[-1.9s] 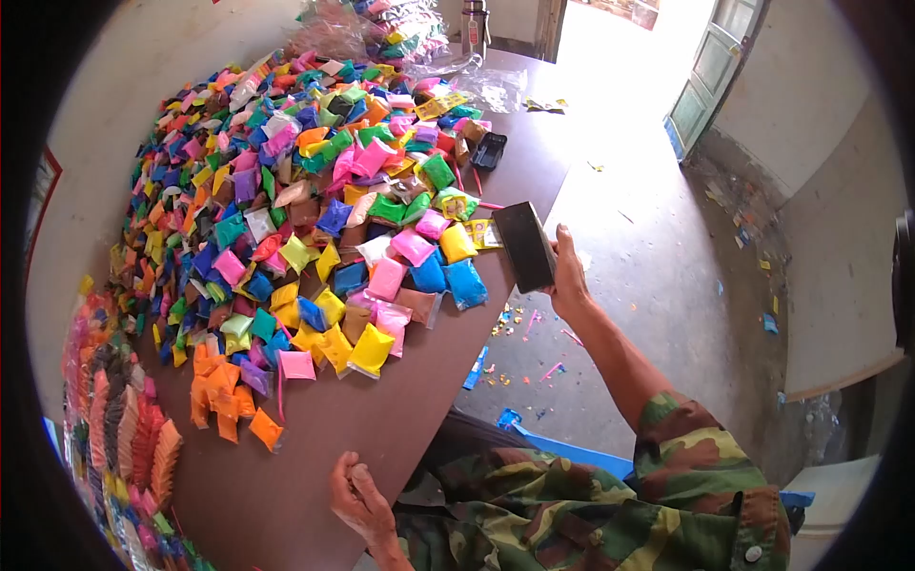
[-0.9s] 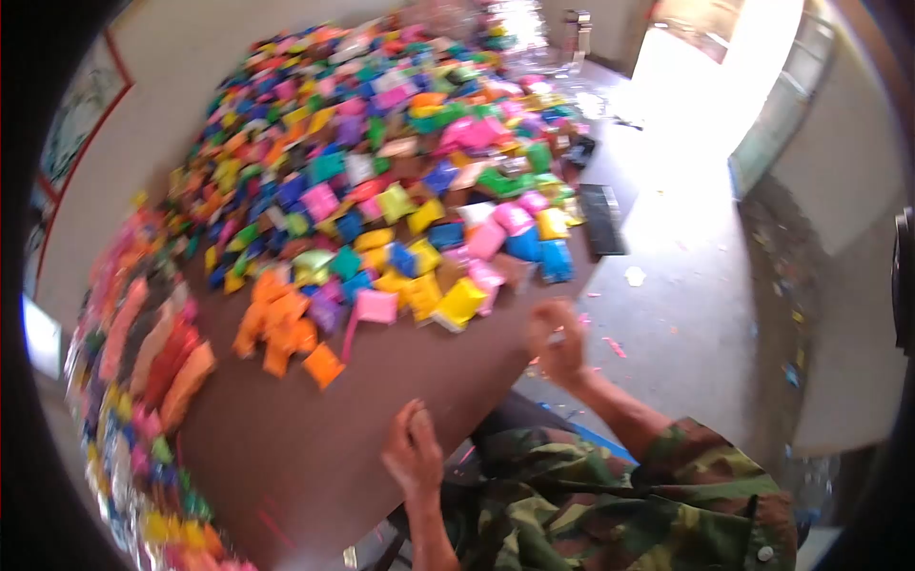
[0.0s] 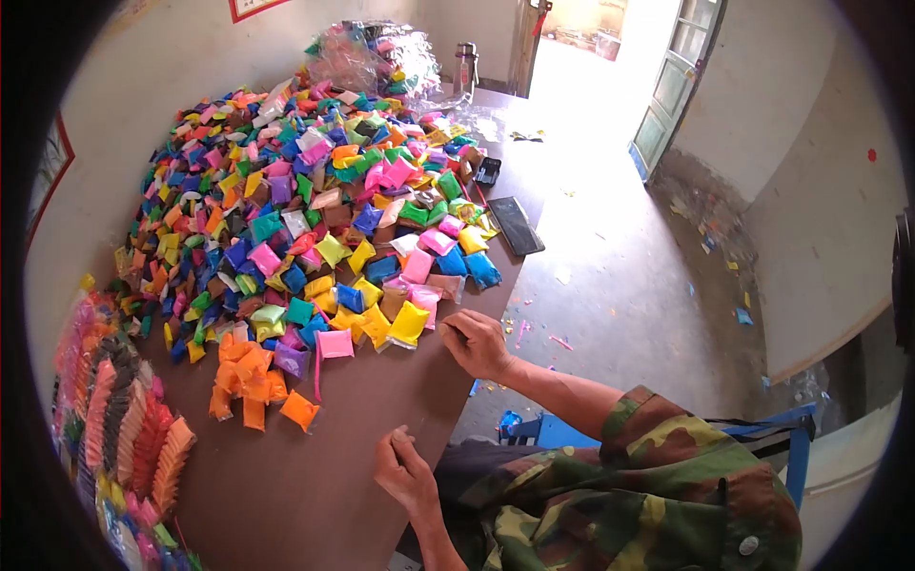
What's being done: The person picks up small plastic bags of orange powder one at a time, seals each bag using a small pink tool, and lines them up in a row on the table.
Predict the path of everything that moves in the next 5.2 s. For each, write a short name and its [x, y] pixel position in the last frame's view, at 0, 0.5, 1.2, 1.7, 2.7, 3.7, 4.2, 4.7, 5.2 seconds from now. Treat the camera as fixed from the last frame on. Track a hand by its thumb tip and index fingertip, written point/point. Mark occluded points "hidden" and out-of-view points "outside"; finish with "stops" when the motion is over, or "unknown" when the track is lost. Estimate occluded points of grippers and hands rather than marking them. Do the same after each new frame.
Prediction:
small orange bag: [300, 411] [300, 411] [300, 411] [300, 411] [300, 411] [300, 411] [305, 414] [377, 474] [370, 475]
left hand: [396, 434]/[402, 430] [358, 530]/[347, 521] [346, 526]/[333, 527] [346, 524]/[333, 525] [351, 519]/[338, 523] [347, 515]/[332, 514] [338, 427]/[309, 413] [395, 489]/[383, 482] [399, 505]/[375, 493]
right hand: [443, 331]/[446, 326] [444, 331]/[446, 326] [448, 328]/[454, 329] [446, 328]/[450, 327] [446, 330]/[450, 328] [449, 328]/[451, 328] [449, 327]/[451, 326] [415, 431]/[401, 422] [396, 501]/[371, 483]

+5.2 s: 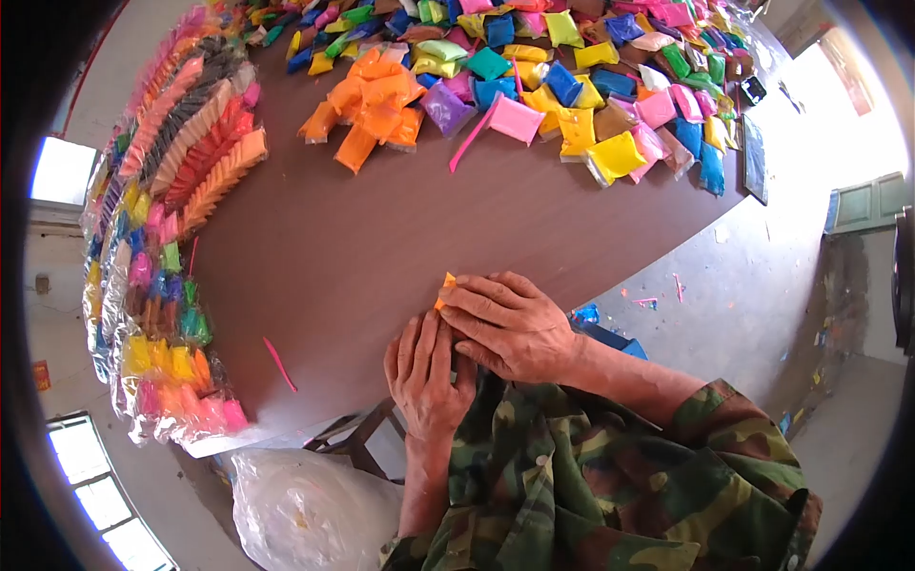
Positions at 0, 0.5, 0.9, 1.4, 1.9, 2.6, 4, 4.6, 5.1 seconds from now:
small orange bag: [453, 294] [454, 311] stops
small pink plastic tool: [280, 364] [280, 364] [280, 364] [280, 364] [280, 364] [277, 360] [366, 346] [428, 305] [407, 300]
left hand: [459, 347]/[443, 319] [436, 363]/[417, 339] [437, 357]/[418, 339] [437, 355]/[419, 338] [434, 353]/[419, 338] [285, 375]/[278, 378] [363, 367]/[356, 347] [418, 318]/[415, 320] [402, 314]/[400, 314]
right hand: [463, 345]/[451, 309] [464, 344]/[453, 318] [462, 356]/[441, 321] [462, 362]/[441, 321] [486, 374]/[457, 325] [461, 361]/[439, 327] [458, 345]/[446, 321] stops

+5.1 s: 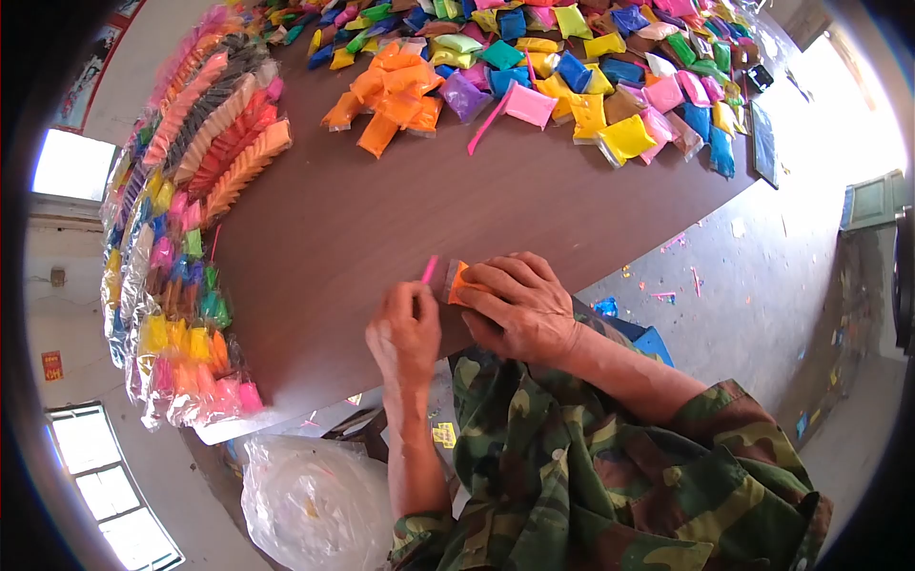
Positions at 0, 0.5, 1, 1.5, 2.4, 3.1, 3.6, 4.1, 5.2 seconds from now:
small orange bag: [467, 284] [468, 285] [468, 287] [466, 285] [464, 288] [462, 290] [461, 291] [381, 269] [310, 271]
small orange bag: [343, 110] [343, 110] [343, 110] [343, 110] [343, 110] [343, 110] [343, 110] [343, 110] [319, 134]
small pink plastic tool: [426, 277] [433, 304] [467, 315] [441, 311] [466, 319] [430, 330] [361, 331] [284, 335] [281, 332]
left hand: [421, 290]/[419, 290] [429, 315]/[427, 317] [462, 325]/[458, 321] [438, 323]/[435, 323] [461, 332]/[458, 335] [438, 341]/[435, 342] [370, 338]/[369, 339] [294, 341]/[295, 343] [294, 342]/[299, 345]
right hand: [473, 314]/[464, 292] [476, 314]/[463, 295] [497, 318]/[492, 302] [487, 315]/[482, 301] [480, 303]/[477, 292] [478, 298]/[476, 287] [474, 310]/[471, 288] [388, 294]/[372, 268] [328, 144]/[310, 139]

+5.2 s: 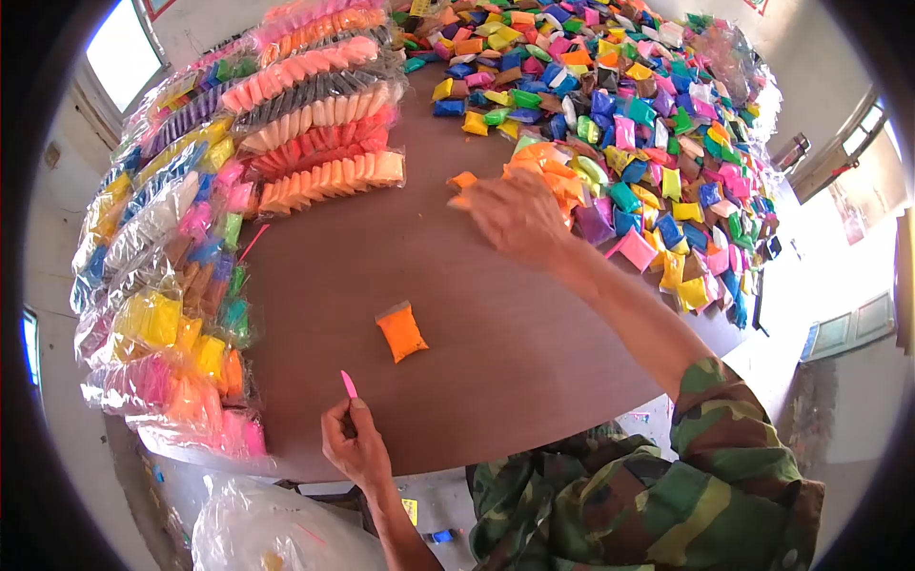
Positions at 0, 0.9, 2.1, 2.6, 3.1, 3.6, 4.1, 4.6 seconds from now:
small orange bag: [469, 198] [533, 386] [550, 389] [553, 389] [557, 389] [568, 392] stops
small pink plastic tool: [352, 390] [344, 386] [441, 402] [491, 393] [525, 379] [533, 395] [505, 390] [520, 403]
left hand: [353, 402]/[354, 406] [347, 395]/[346, 397] [437, 412]/[430, 407] [489, 403]/[484, 397] [517, 387]/[515, 383] [526, 405]/[524, 401] [502, 401]/[496, 397] [518, 416]/[513, 411]
right hand: [483, 215]/[466, 200] [521, 437]/[514, 383] [554, 438]/[558, 397] [556, 436]/[561, 397] [560, 428]/[560, 399] [567, 429]/[568, 402] [565, 421]/[571, 398] [563, 422]/[570, 404]

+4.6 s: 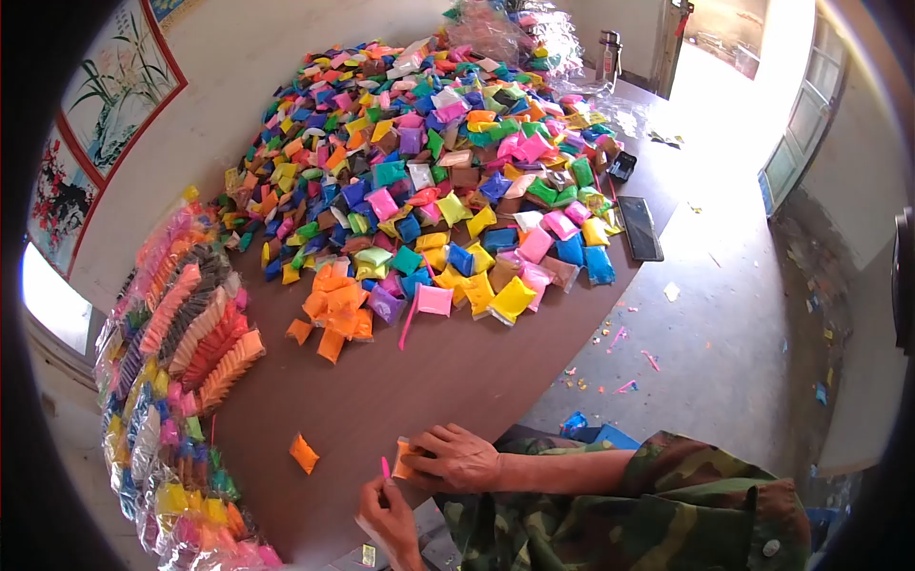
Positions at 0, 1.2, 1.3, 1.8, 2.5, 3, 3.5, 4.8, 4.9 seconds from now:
small pink plastic tool: [386, 473] [402, 478] [394, 475] [378, 471] [391, 473] [386, 467] [396, 455] [328, 492] [309, 500]
left hand: [388, 482]/[385, 480] [398, 487]/[396, 484] [393, 484]/[390, 483] [380, 479]/[377, 475] [391, 484]/[389, 481] [390, 478]/[388, 477] [389, 464]/[387, 459] [330, 501]/[329, 500] [312, 508]/[311, 507]

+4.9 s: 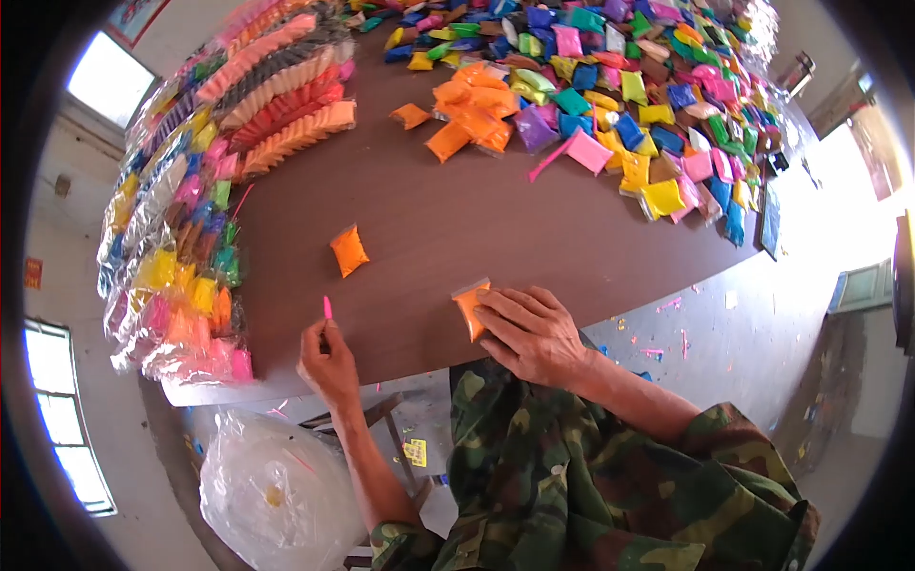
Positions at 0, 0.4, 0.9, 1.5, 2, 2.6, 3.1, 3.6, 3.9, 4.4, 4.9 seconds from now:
small orange bag: [475, 308] [420, 248] [376, 230] stops
small orange bag: [448, 141] [448, 141] [448, 141] [448, 141] [448, 141] [467, 219] [489, 280] [490, 285] [475, 279] [514, 274] [506, 280]
right hand: [489, 333]/[480, 311] [430, 269]/[415, 247] [390, 247]/[368, 231] [387, 262]/[365, 231] [398, 248]/[378, 218] [464, 280]/[450, 231] [485, 344]/[475, 286] [485, 330]/[474, 285] [469, 299]/[461, 273] [543, 279]/[540, 253] [514, 319]/[504, 282]

